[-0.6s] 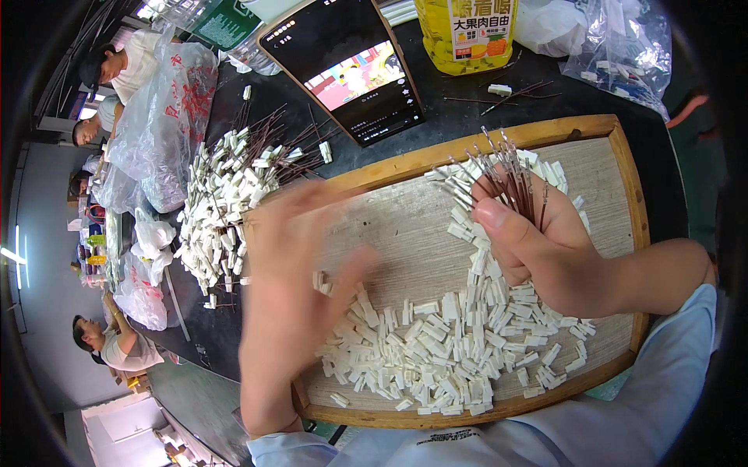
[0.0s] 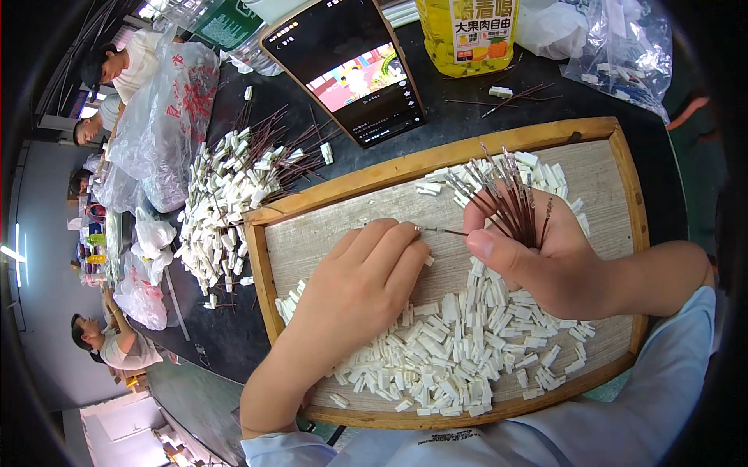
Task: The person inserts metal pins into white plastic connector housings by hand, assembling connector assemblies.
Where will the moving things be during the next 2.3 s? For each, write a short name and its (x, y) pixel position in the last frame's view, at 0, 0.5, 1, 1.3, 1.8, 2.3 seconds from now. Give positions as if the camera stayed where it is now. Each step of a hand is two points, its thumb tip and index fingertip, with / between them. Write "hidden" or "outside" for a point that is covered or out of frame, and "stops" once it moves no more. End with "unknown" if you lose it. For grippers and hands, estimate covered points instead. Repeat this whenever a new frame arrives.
bundle of brown wires with metal pins: (514, 210) (526, 213) (525, 211) (528, 209) (516, 204) (504, 195)
single brown wire with metal pin: (453, 232) (459, 249) (454, 254) (455, 256) (276, 208) hidden
white plastic connector housing: hidden (379, 266) (398, 269) (414, 275) (258, 195) hidden
left hand: (407, 279)/(423, 246) (397, 284)/(382, 246) (396, 288)/(393, 253) (408, 295)/(406, 262) (253, 201)/(257, 189) (430, 258)/(443, 210)
right hand: (477, 241)/(475, 238) (477, 253)/(476, 244) (471, 261)/(473, 254) (474, 265)/(471, 259) (470, 238)/(465, 243) (486, 207)/(467, 220)

